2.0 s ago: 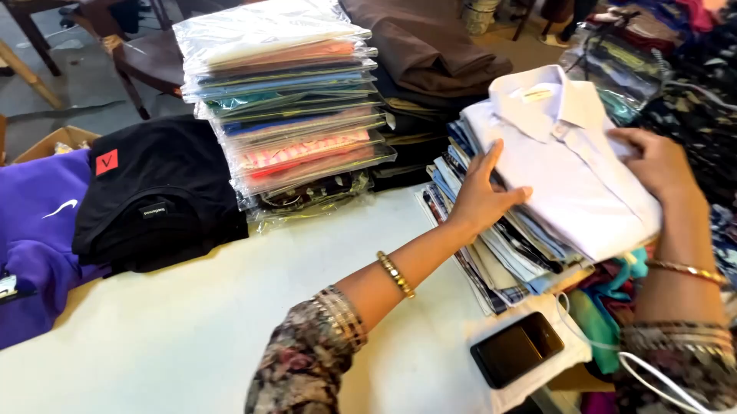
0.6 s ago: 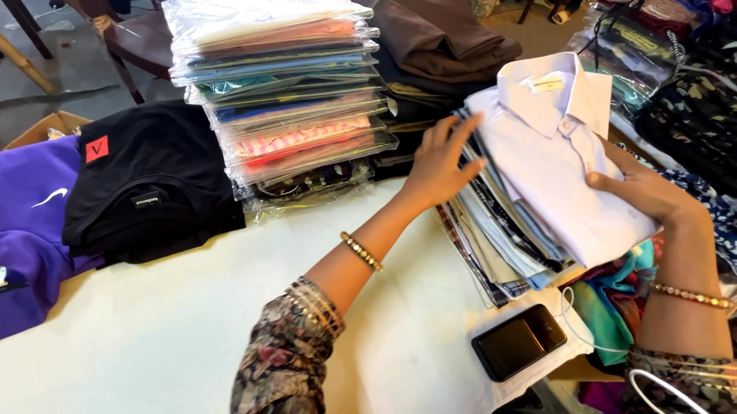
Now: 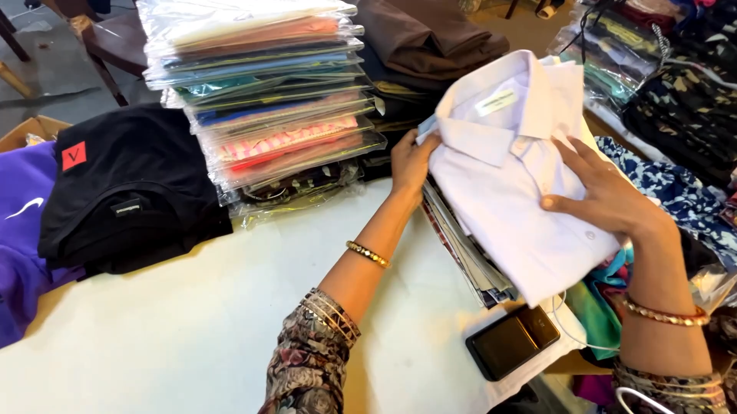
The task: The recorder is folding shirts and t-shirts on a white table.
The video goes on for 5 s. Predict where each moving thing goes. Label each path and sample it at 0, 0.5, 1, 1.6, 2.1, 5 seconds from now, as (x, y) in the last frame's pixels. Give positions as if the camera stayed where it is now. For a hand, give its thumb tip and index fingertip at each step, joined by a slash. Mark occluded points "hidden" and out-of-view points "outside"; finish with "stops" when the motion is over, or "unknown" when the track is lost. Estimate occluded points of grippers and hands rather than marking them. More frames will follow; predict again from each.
folded pale lavender collared shirt: (524, 175) (538, 164) (532, 167) (541, 168) (472, 151) (472, 151)
left hand: (437, 135)/(436, 132) (445, 122)/(422, 105) (553, 143)/(544, 106) (510, 165)/(523, 101) (160, 388)/(176, 303) unknown
right hand: (541, 205)/(557, 139) (558, 170)/(579, 111) (567, 161)/(579, 130) (589, 159)/(605, 116) (585, 246)/(583, 242) (193, 363)/(169, 315)

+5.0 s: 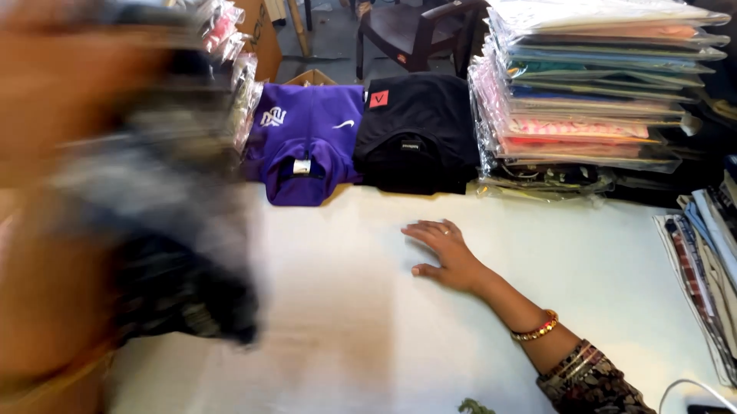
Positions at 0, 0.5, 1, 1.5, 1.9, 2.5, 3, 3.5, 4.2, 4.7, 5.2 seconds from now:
navy and white plaid shirt: (173, 201) (348, 267) (406, 269) (403, 219) (414, 234) (415, 240) (412, 238) (416, 232) (440, 199) (430, 329) (423, 247)
left hand: (270, 60)/(305, 20) (481, 191)/(490, 141) (396, 314)/(397, 301) (276, 149)/(284, 151) (316, 212)/(325, 205) (329, 263)/(339, 211) (275, 234)/(288, 215) (366, 294)/(361, 239) (253, 191)/(247, 184) (274, 198)/(254, 186) (335, 214)/(314, 182)
right hand: (412, 274)/(405, 230) (484, 204)/(474, 192) (594, 214)/(604, 211) (560, 235)/(572, 217) (548, 250)/(553, 230) (532, 272)/(537, 269) (634, 228)/(601, 239) (634, 229)/(620, 231) (654, 216)/(685, 238) outside (568, 212)/(586, 199)

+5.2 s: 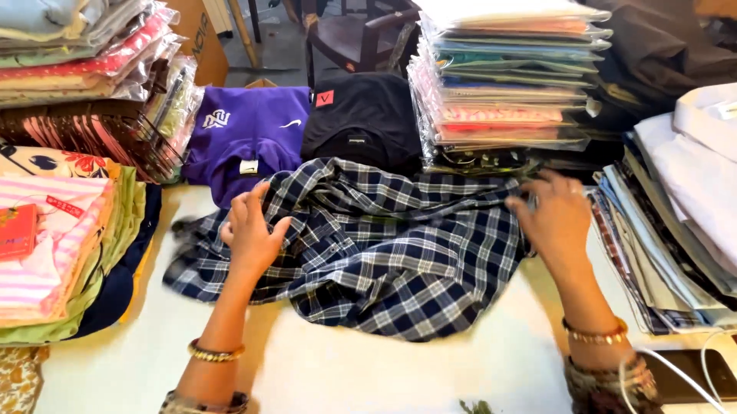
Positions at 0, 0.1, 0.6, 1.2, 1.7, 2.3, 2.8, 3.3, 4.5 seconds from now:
navy and white plaid shirt: (374, 247) (367, 250) (368, 240) (378, 239) (382, 243) (386, 237) (378, 252) (380, 258) (353, 275)
left hand: (285, 217)/(261, 186) (276, 230)/(266, 207) (283, 281)/(295, 249) (296, 319)/(313, 256) (305, 308)/(310, 237) (220, 240)/(230, 222) (322, 241)/(303, 191) (296, 247)/(290, 201) (213, 317)/(241, 277)
right hand: (506, 207)/(521, 194) (484, 265)/(479, 245) (433, 310)/(416, 301) (460, 289)/(431, 270) (481, 288)/(437, 254) (477, 277)/(473, 259) (502, 268)/(500, 221) (480, 249)/(477, 207) (578, 273)/(567, 253)

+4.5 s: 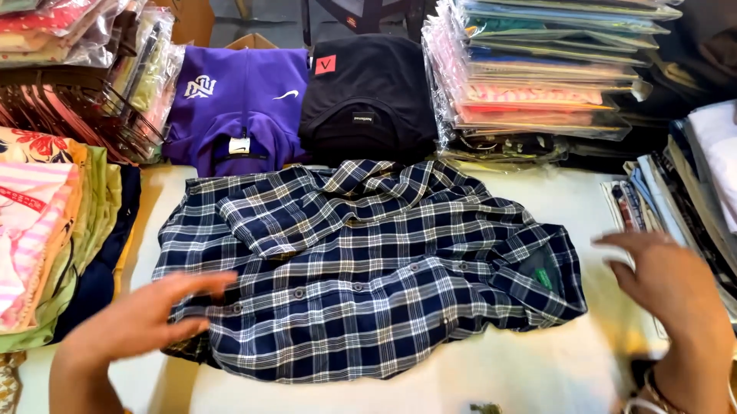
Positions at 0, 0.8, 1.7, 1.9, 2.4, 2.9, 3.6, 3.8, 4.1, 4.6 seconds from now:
navy and white plaid shirt: (357, 270) (376, 254) (358, 212) (342, 243) (338, 250) (341, 240) (347, 239) (349, 231) (345, 228) (345, 263)
left hand: (206, 320)/(235, 276) (231, 151)/(223, 138) (207, 111)/(188, 101) (225, 165)/(211, 140) (223, 316)/(242, 273) (249, 344)/(255, 270) (247, 326)/(252, 304) (235, 294)/(233, 283) (203, 289)/(201, 286) (230, 260)/(231, 229)
right hand: (596, 266)/(585, 244) (539, 163)/(545, 148) (511, 170)/(523, 142) (495, 210)/(487, 184) (472, 350)/(453, 335) (478, 284)/(462, 277) (437, 331)/(420, 322) (430, 299)/(414, 281) (459, 303)/(453, 293) (539, 238)/(539, 211)

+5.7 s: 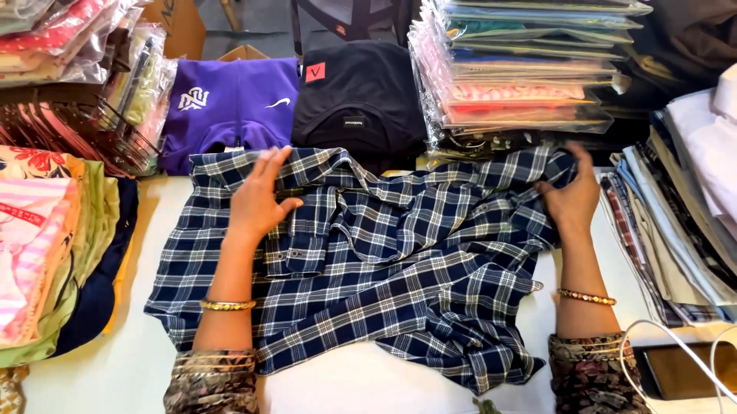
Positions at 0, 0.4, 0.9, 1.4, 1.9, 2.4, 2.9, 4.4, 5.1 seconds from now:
navy and white plaid shirt: (368, 259) (369, 263) (368, 232) (367, 240) (356, 243) (360, 240) (344, 238) (350, 246) (352, 265)
left hand: (299, 200)/(283, 148) (276, 202)/(268, 183) (213, 158)/(199, 149) (233, 196)/(221, 162) (249, 340)/(274, 298) (204, 308)/(220, 300) (436, 356)/(454, 339) (235, 345)/(236, 296) (174, 351)/(192, 332)
right hand: (537, 183)/(575, 145) (538, 196)/(546, 174) (550, 163)/(567, 139) (536, 203)/(527, 173) (498, 385)/(472, 354) (568, 319)/(554, 300) (518, 274)/(496, 250) (501, 321)/(502, 267) (530, 354)/(511, 331)

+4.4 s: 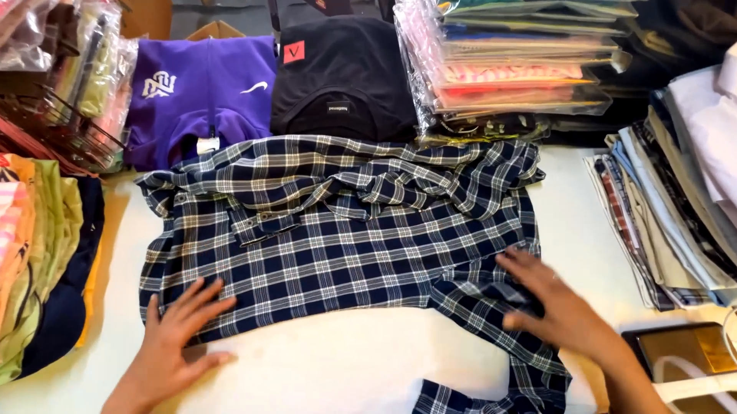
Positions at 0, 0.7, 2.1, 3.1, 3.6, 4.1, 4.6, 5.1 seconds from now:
navy and white plaid shirt: (346, 236) (348, 256) (348, 256) (356, 245) (345, 242) (342, 253) (335, 244) (349, 248)
left hand: (230, 344)/(229, 293) (166, 353)/(184, 333) (251, 270)/(250, 232) (278, 189)/(263, 161) (435, 338)/(451, 306) unknown
right hand: (502, 308)/(503, 253) (533, 340)/(513, 318) (497, 245)/(498, 217) (475, 184)/(464, 153) (487, 180)/(471, 154) (496, 175)/(481, 158) (499, 174)/(484, 154) (491, 177)/(485, 158)

